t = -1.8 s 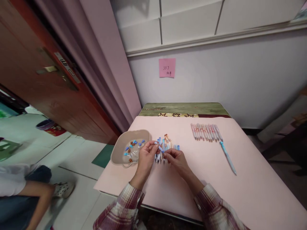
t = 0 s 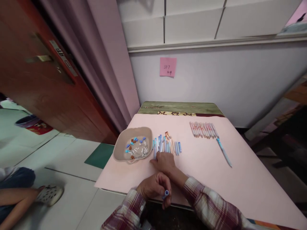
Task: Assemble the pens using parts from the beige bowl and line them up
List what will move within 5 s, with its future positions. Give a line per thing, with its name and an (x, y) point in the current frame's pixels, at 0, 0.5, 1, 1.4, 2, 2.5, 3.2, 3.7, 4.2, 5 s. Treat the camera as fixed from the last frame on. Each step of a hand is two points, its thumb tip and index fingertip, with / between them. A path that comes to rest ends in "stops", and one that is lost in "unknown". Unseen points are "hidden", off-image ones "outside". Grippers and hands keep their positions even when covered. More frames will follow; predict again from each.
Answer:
blue upper pen barrel: (166, 194) (162, 172) (162, 156) (165, 159) (166, 160) (165, 159) (166, 159) (168, 163) stops
white ink refill: hidden hidden hidden hidden hidden (173, 135) (170, 156) (174, 146) (174, 149) (173, 150)
left hand: (165, 192)/(169, 194) (162, 170)/(165, 171) (161, 152)/(164, 153) (165, 154)/(167, 155) (166, 155)/(167, 155) (166, 155)/(167, 155) (167, 156)/(168, 156) (168, 159)/(170, 157) (169, 159)/(171, 159) (170, 160)/(172, 160)
right hand: (153, 159)/(158, 159) (176, 153)/(179, 159) (184, 151)/(187, 159) (176, 141)/(174, 142) (169, 138)/(172, 136) (176, 128)/(176, 129) (172, 161)/(174, 158) (173, 149)/(173, 150) (173, 150)/(175, 152) (172, 152)/(173, 154)

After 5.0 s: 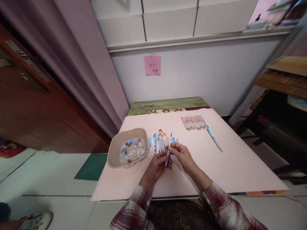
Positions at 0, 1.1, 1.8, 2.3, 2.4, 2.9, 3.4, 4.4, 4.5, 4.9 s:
blue upper pen barrel: (167, 162) (163, 155) (164, 157) (164, 157) (164, 157) (164, 157) (164, 156) (165, 160) stops
white ink refill: (169, 146) (160, 145) (162, 147) (162, 146) (162, 146) (162, 146) (162, 146) (167, 147) stops
pale lavender lower pen barrel: (178, 143) (178, 143) (179, 144) (179, 141) (178, 141) hidden hidden (175, 125) (175, 124) (172, 127)
left hand: (167, 157)/(169, 156) (162, 152)/(162, 150) (163, 153)/(163, 151) (163, 153)/(163, 150) (163, 153)/(163, 151) (163, 153)/(164, 151) (163, 153)/(164, 151) (166, 154)/(167, 154) stops
right hand: (169, 148)/(170, 150) (178, 151)/(181, 149) (179, 149)/(183, 150) (182, 147)/(183, 150) (181, 147)/(183, 151) (175, 150)/(177, 149) (174, 150)/(167, 138) (173, 127)/(173, 126) (172, 127)/(172, 127) (170, 130)/(170, 129)

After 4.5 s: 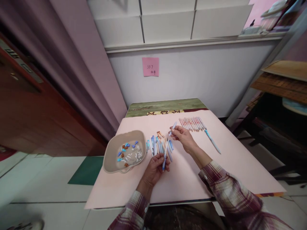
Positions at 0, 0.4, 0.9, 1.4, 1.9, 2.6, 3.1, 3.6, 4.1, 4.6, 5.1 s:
blue upper pen barrel: (164, 164) (164, 164) (164, 165) (164, 164) (161, 162) (158, 151) (160, 150) (158, 147) stops
pale lavender lower pen barrel: (174, 127) (170, 130) (169, 132) (171, 133) (171, 140) (173, 153) (174, 153) (172, 154) (168, 153) stops
left hand: (165, 158)/(166, 157) (165, 158)/(167, 158) (165, 159)/(167, 157) (165, 158)/(166, 157) (163, 156)/(164, 155) (161, 152)/(160, 151) (164, 149)/(162, 151) (163, 148)/(162, 150) stops
right hand: (171, 130)/(170, 129) (169, 133)/(168, 132) (167, 135)/(167, 136) (169, 136)/(171, 139) (170, 142)/(172, 145) (170, 155)/(171, 154) (171, 154)/(172, 152) (169, 155)/(170, 152) (171, 153)/(170, 158) (170, 155)/(170, 157) (170, 155)/(170, 158)

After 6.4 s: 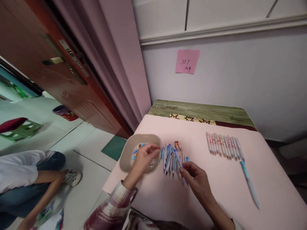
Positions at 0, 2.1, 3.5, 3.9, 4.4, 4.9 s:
blue upper pen barrel: (177, 157) (180, 165) (187, 167) (208, 174) (247, 172) (244, 168)
pale lavender lower pen barrel: (182, 174) (187, 186) (192, 180) (213, 188) (252, 188) (248, 181)
small blue pen cap: hidden (153, 144) (184, 158) (203, 163) (244, 163) (242, 160)
left hand: (159, 150)/(159, 150) (154, 147)/(155, 144) (188, 160)/(184, 158) (211, 166)/(205, 162) (232, 188)/(225, 182) (222, 198)/(216, 193)
right hand: (181, 169)/(181, 171) (185, 178)/(184, 180) (191, 182)/(191, 183) (212, 189)/(211, 187) (254, 190)/(251, 188) (248, 181)/(248, 183)

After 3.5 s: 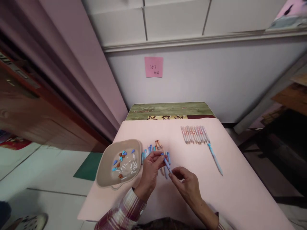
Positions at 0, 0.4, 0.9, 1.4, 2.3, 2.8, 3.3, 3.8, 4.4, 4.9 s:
blue upper pen barrel: (166, 162) (182, 162) (211, 152) (210, 149) (210, 154) stops
pale lavender lower pen barrel: (171, 172) (188, 173) (216, 163) (214, 159) (218, 169) stops
small blue pen cap: (163, 155) (178, 154) (208, 145) (208, 143) (208, 147) stops
left hand: (164, 155)/(162, 154) (183, 154)/(179, 152) (201, 168)/(197, 164) (196, 179)/(192, 176) (157, 176)/(160, 172) (160, 175)/(160, 164) (151, 145)/(152, 141) (153, 141)/(152, 139) (150, 155)/(148, 151) (141, 170)/(139, 169)
right hand: (171, 175)/(172, 176) (189, 174)/(187, 173) (217, 164)/(217, 164) (214, 159)/(215, 161) (169, 156)/(170, 157) (166, 166)/(165, 157) (169, 158)/(169, 157) (170, 155)/(169, 156) (168, 159)/(168, 160) (168, 160)/(166, 159)

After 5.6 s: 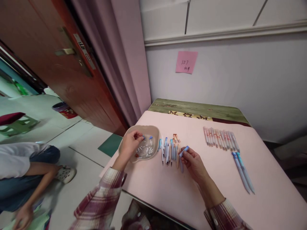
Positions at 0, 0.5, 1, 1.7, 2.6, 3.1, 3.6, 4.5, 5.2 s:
small white pen part: hidden hidden hidden (169, 146) (183, 147) hidden hidden hidden hidden
right hand: (183, 152)/(182, 150) (183, 152)/(181, 153) (181, 153)/(179, 155) (185, 152)/(184, 150) (186, 153)/(184, 152) (191, 148)/(182, 148) (187, 152)/(183, 156) (181, 156)/(179, 154) (185, 152)/(182, 150)

